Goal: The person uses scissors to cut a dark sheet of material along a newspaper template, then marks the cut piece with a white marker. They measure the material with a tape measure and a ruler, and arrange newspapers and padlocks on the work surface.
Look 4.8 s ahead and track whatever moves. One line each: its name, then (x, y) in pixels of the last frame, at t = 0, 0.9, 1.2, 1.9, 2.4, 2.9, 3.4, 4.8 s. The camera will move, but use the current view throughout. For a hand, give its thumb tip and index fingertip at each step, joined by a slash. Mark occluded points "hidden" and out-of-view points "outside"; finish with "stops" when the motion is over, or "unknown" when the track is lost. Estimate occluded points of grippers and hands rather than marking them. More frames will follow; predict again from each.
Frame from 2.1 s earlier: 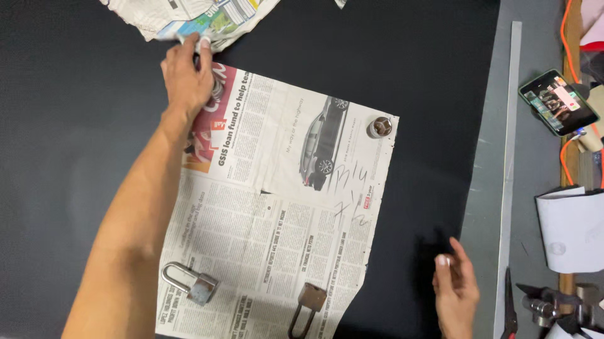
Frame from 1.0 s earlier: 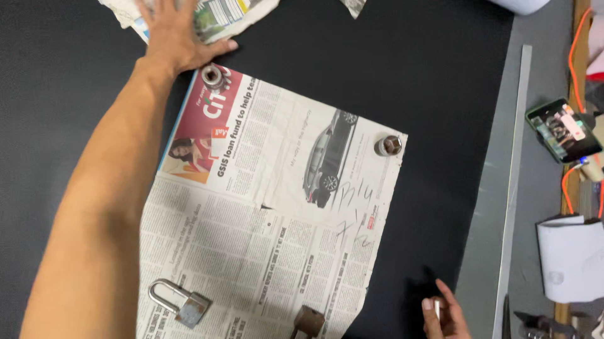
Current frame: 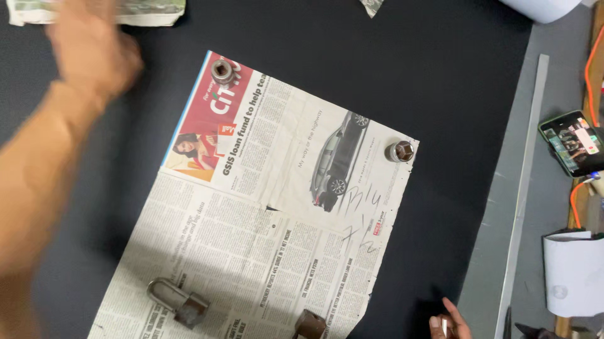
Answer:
white marker pencil: (444, 327) (434, 319) (434, 319) (511, 335) (473, 306) (431, 275) (385, 241) hidden
brass padlock: outside outside outside outside (523, 318) (458, 295) (367, 264) (287, 188)
right hand: (434, 311)/(448, 300) (424, 313)/(434, 298) (425, 311)/(434, 296) (502, 319)/(507, 315) (487, 294)/(508, 298) (499, 299)/(514, 305) (360, 251)/(375, 231) (398, 300)/(399, 284)

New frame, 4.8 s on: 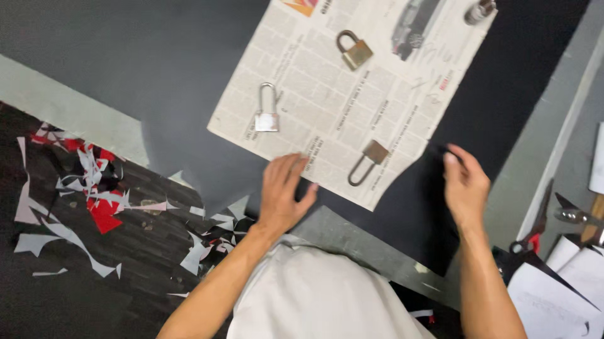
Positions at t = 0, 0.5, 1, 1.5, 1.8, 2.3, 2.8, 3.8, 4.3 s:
long metal ruler: (572, 113) (572, 113) (572, 113) (583, 159) (564, 164) (601, 168) (326, 154) (317, 179) (307, 173)
white marker pencil: hidden (517, 285) (521, 251) (526, 221) (516, 212) hidden hidden hidden hidden
brown long-shackle padlock: (370, 160) (365, 148) (352, 145) (344, 142) stops
red-handled scissors: (537, 228) (537, 228) (550, 209) (542, 225) stops
left hand: (312, 183)/(301, 154) (362, 161)/(374, 136) (370, 178)/(380, 153) (368, 211)/(371, 192) (368, 212)/(371, 193) (366, 218)/(375, 204) (279, 188)/(273, 168) (259, 153)/(256, 135) (257, 150)/(255, 132)
right hand: (446, 158)/(448, 148) (512, 269)/(514, 263) (514, 211)/(534, 204) (506, 213)/(519, 209) (498, 208)/(506, 203) (548, 204)/(562, 193) (396, 235)/(391, 223) (460, 257)/(472, 248) (442, 255)/(448, 246)

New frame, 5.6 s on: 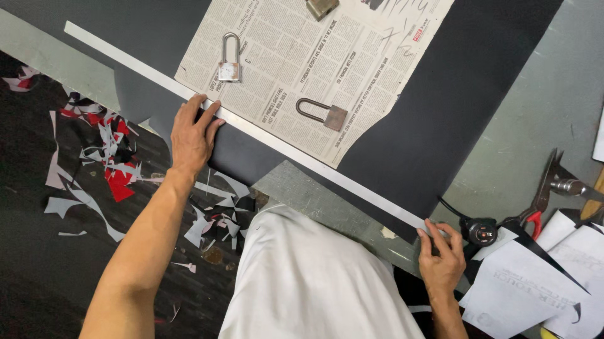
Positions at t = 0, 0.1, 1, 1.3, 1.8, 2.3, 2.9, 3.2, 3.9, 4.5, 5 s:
long metal ruler: (250, 129) (251, 130) (250, 130) (248, 130) (251, 131) (248, 134) (245, 133) (249, 142) (248, 147) (237, 137) (243, 133)
white marker pencil: hidden hidden hidden hidden (446, 243) (332, 171) (284, 164) (272, 160) (303, 176) (327, 188) hidden
left hand: (222, 121)/(217, 103) (223, 122)/(217, 103) (223, 122)/(217, 104) (225, 123)/(215, 104) (227, 124)/(211, 102) (218, 125)/(185, 100) (210, 115)/(161, 67) (206, 123)/(168, 49) (194, 110)/(174, 55) (184, 108)/(169, 45) (304, 167)/(302, 103)
right hand: (420, 232)/(427, 222) (420, 232)/(427, 222) (422, 230)/(429, 219) (419, 232)/(426, 220) (429, 235)/(441, 217) (338, 180)/(334, 167) (277, 167)/(273, 158) (269, 163)/(270, 156) (176, 137)/(178, 136) (336, 206)/(331, 188) (306, 193)/(299, 178)

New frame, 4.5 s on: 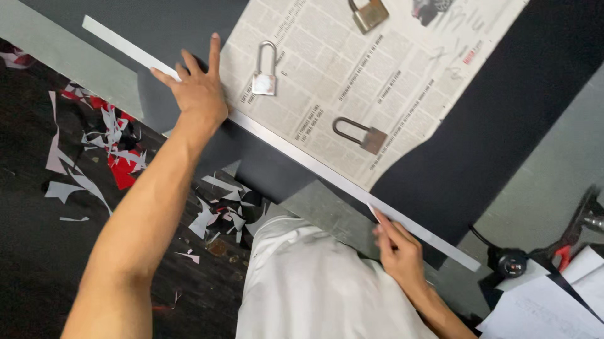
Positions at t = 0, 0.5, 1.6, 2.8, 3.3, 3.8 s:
long metal ruler: (278, 143) (293, 146) (314, 161) (341, 175) (346, 161) outside
white marker pencil: (373, 211) hidden (476, 268) (502, 278) (506, 239) outside
left hand: (223, 105)/(216, 34) (350, 185)/(366, 121) (359, 190)/(388, 146) (438, 250)/(486, 216) (386, 203)/(397, 167) outside
right hand: (381, 232)/(378, 212) (352, 216)/(347, 201) (474, 292)/(478, 274) (485, 300)/(498, 286) (505, 268)/(505, 260) outside

